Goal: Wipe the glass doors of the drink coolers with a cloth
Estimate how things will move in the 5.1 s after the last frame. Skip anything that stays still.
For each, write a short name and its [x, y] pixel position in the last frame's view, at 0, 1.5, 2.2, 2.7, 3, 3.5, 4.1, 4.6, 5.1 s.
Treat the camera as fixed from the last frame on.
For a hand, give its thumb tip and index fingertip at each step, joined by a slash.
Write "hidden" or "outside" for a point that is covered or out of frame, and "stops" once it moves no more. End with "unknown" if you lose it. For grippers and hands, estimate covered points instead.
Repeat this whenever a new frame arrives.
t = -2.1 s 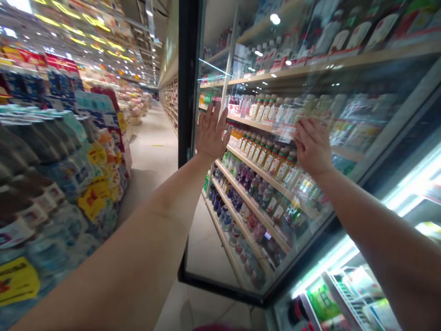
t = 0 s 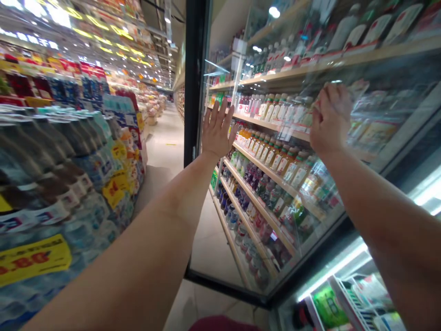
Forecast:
small patterned cloth: [348, 92] [282, 94] [300, 99] [349, 78] [356, 87] [411, 90] [416, 111] [421, 105] [413, 107]
black-framed glass cooler door: [277, 145] [281, 148] [286, 150] [288, 149] [288, 148] [288, 148] [287, 149] [287, 147] [283, 147]
right hand: [312, 112]/[313, 92] [263, 120]/[252, 106] [281, 118]/[272, 106] [312, 106]/[305, 92] [323, 109]/[314, 96] [360, 111]/[362, 93] [379, 115]/[396, 95] [374, 125]/[393, 100] [369, 127]/[390, 104]

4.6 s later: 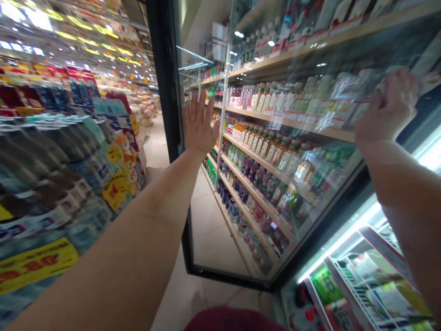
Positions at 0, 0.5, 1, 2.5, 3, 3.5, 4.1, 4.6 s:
small patterned cloth: [407, 81] [398, 83] [354, 90] [282, 64] [260, 80] [264, 80] [314, 72] [323, 88]
right hand: [361, 106]/[379, 78] [357, 109]/[376, 82] [329, 107]/[337, 84] [258, 94]/[247, 79] [244, 103]/[231, 89] [250, 106]/[241, 96] [284, 95]/[278, 83] [296, 109]/[288, 96]

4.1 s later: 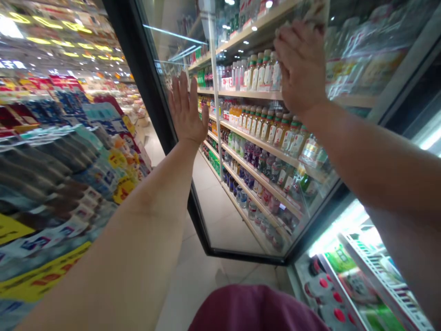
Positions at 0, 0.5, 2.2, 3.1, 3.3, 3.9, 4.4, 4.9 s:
small patterned cloth: [313, 18] [326, 39] [416, 25] [335, 0] [286, 51] [248, 37] [239, 67] [236, 77]
right hand: [277, 59]/[268, 44] [294, 75]/[282, 60] [412, 23]/outside [290, 54]/[283, 31] [261, 81]/[247, 67] [231, 82]/[213, 67] [228, 94]/[212, 81] [235, 101]/[216, 91]

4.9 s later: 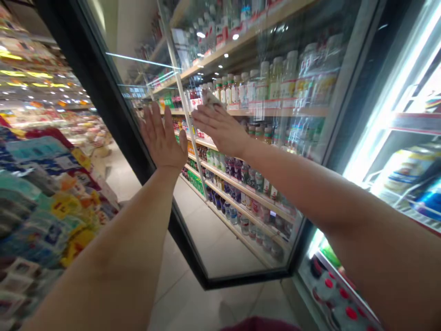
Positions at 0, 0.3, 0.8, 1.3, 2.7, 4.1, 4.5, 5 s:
small patterned cloth: [209, 101] [210, 96] [203, 110] [184, 107] [202, 119] [223, 81] [223, 72] [213, 67]
black-framed glass cooler door: [244, 134] [247, 133] [252, 134] [257, 133] [258, 132] [255, 134] [255, 133] [253, 131]
left hand: [187, 129]/[167, 107] [186, 129]/[170, 108] [216, 135]/[203, 107] [200, 128]/[190, 99] [219, 135]/[207, 110] [245, 111]/[235, 80] [242, 102]/[238, 70] [237, 101]/[236, 67]
right hand: [212, 123]/[190, 116] [207, 121]/[187, 105] [233, 103]/[216, 70] [260, 110]/[250, 83] [260, 110]/[250, 87] [262, 110]/[253, 86] [269, 103]/[267, 75] [270, 103]/[269, 73]

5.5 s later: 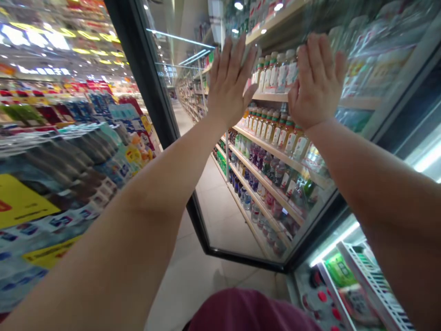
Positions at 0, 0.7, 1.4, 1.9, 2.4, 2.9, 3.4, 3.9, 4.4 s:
small patterned cloth: [238, 57] [239, 84] [259, 55] [279, 47] [246, 76] [231, 90] [261, 108] [259, 73] [255, 92]
black-framed glass cooler door: [262, 116] [261, 117] [266, 113] [257, 117] [262, 119] [269, 119] [270, 115] [266, 116] [272, 114]
left hand: [257, 95]/[260, 60] [246, 105]/[250, 76] [273, 81]/[278, 45] [289, 71]/[298, 38] [258, 95]/[254, 63] [241, 107]/[237, 83] [276, 125]/[279, 98] [274, 97]/[275, 64] [269, 115]/[268, 88]
right hand: [291, 84]/[299, 47] [293, 82]/[300, 46] [290, 86]/[290, 49] [281, 96]/[276, 68] [280, 98]/[277, 73] [281, 99]/[277, 77] [291, 90]/[292, 63] [288, 93]/[291, 65] [289, 110]/[288, 82]

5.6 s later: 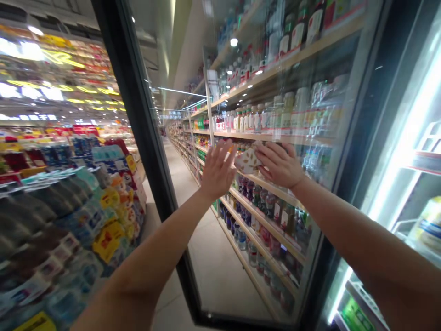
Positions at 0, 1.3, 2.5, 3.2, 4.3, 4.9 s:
small patterned cloth: [249, 160] [253, 157] [259, 151] [248, 190] [313, 165] [284, 171]
black-framed glass cooler door: [255, 156] [239, 151] [238, 154] [245, 153] stops
left hand: [234, 171]/[233, 145] [207, 166]/[199, 149] [210, 166]/[206, 150] [205, 140]/[192, 131] [205, 141]/[192, 128] [206, 141]/[194, 128]
right hand: [259, 166]/[253, 156] [248, 170]/[240, 158] [252, 167]/[248, 152] [258, 192]/[244, 185] [303, 181]/[301, 164] [287, 176]/[279, 162]

